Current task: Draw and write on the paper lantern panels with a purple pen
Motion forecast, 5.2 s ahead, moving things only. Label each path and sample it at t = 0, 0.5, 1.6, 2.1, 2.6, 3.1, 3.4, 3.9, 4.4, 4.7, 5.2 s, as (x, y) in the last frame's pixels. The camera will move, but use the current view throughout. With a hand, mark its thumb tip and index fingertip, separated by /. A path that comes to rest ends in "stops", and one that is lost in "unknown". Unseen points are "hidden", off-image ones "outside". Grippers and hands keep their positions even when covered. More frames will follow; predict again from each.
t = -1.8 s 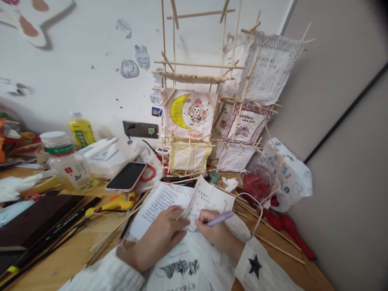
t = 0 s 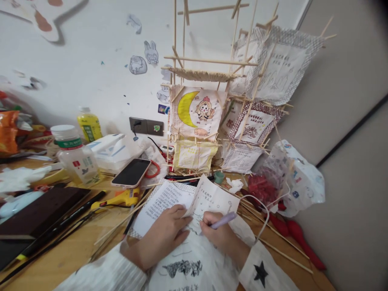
purple pen: (221, 222) (221, 221) (222, 218) (223, 222) (224, 221) (223, 221) (223, 220) (226, 219) (227, 221) (227, 220) (230, 219)
right hand: (202, 224)/(210, 230) (202, 224)/(210, 230) (204, 222)/(211, 229) (205, 225)/(213, 232) (204, 227)/(211, 233) (206, 227)/(214, 233) (206, 226)/(214, 232) (208, 226)/(216, 232) (208, 228)/(215, 234) (208, 228)/(216, 234) (209, 221)/(215, 227)

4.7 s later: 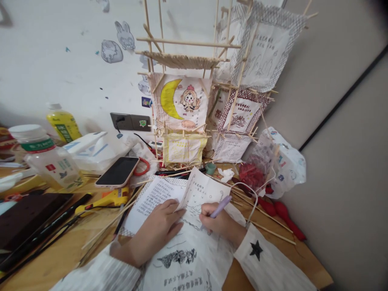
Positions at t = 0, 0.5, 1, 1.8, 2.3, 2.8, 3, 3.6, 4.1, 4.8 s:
purple pen: (218, 209) (221, 207) (226, 202) (217, 209) (212, 213) stops
paper panel with sailboat drawing: (202, 200) (202, 200) (198, 201) (203, 211) stops
left hand: (180, 221)/(187, 212) (178, 222)/(186, 212) (171, 213)/(181, 201) (183, 220)/(187, 205) (183, 226)/(189, 206) (183, 226)/(189, 206) (183, 226)/(188, 206) stops
right hand: (201, 217)/(208, 222) (201, 211)/(207, 216) (204, 198)/(205, 207) (194, 212)/(201, 214) (190, 215)/(200, 220) stops

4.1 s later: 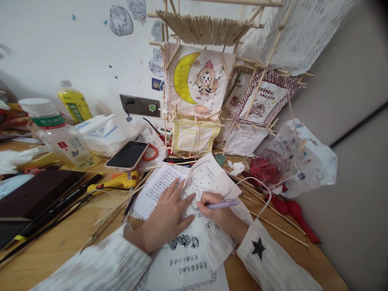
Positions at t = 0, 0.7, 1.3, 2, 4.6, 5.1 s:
purple pen: (219, 205) (220, 203) (248, 201) (232, 205) hidden (216, 198)
paper panel with sailboat drawing: (209, 200) (209, 200) (199, 190) (200, 187) (206, 196) (198, 201)
left hand: (190, 215)/(196, 195) (189, 215)/(194, 192) (176, 188)/(178, 178) (180, 189)/(173, 163) (188, 200)/(188, 206) (179, 209)/(185, 192)
right hand: (198, 204)/(207, 210) (200, 204)/(209, 209) (228, 181)/(224, 181) (227, 183)/(222, 181) unknown

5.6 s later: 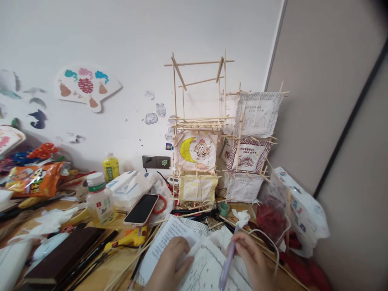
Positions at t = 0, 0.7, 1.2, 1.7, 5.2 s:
purple pen: (229, 259) (235, 251) (246, 243) (243, 243) (248, 251)
paper panel with sailboat drawing: (206, 268) (209, 266) (217, 252) (216, 243) hidden
left hand: (190, 257)/(190, 260) (187, 240)/(187, 238) (203, 264)/(198, 260) (195, 256)/(193, 244) unknown
right hand: (234, 242)/(231, 241) (232, 237)/(237, 234) (243, 231)/(247, 229) (241, 233)/(244, 230) (234, 235)/(224, 242)

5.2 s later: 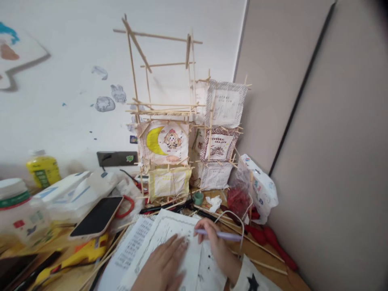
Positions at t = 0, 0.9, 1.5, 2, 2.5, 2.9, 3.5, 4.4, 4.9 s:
purple pen: (219, 234) (215, 272) (214, 281) (214, 282) (214, 272) (213, 274) (215, 268) (212, 270) (213, 266)
paper panel with sailboat drawing: hidden (163, 274) (163, 274) (163, 274) (154, 282) (142, 286) stops
right hand: (206, 223)/(198, 232) (189, 279)/(202, 287) (187, 285)/outside (189, 281)/outside (191, 278)/(203, 285) (190, 277)/(202, 285) (191, 271)/(203, 278) (190, 275)/(202, 282) (190, 276)/(202, 283)

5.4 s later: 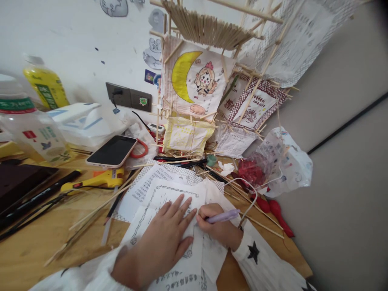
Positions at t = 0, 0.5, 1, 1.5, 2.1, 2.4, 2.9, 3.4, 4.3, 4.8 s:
purple pen: (220, 217) (222, 214) (223, 215) (222, 211) (221, 215) (222, 213) (220, 215) (222, 211) (220, 208) (223, 206)
right hand: (198, 216)/(209, 224) (199, 215)/(211, 222) (199, 213)/(210, 221) (199, 213)/(209, 220) (198, 214)/(209, 222) (199, 212)/(209, 220) (199, 212)/(209, 220) (200, 208)/(209, 217) (200, 204)/(209, 213) (200, 200)/(209, 210)

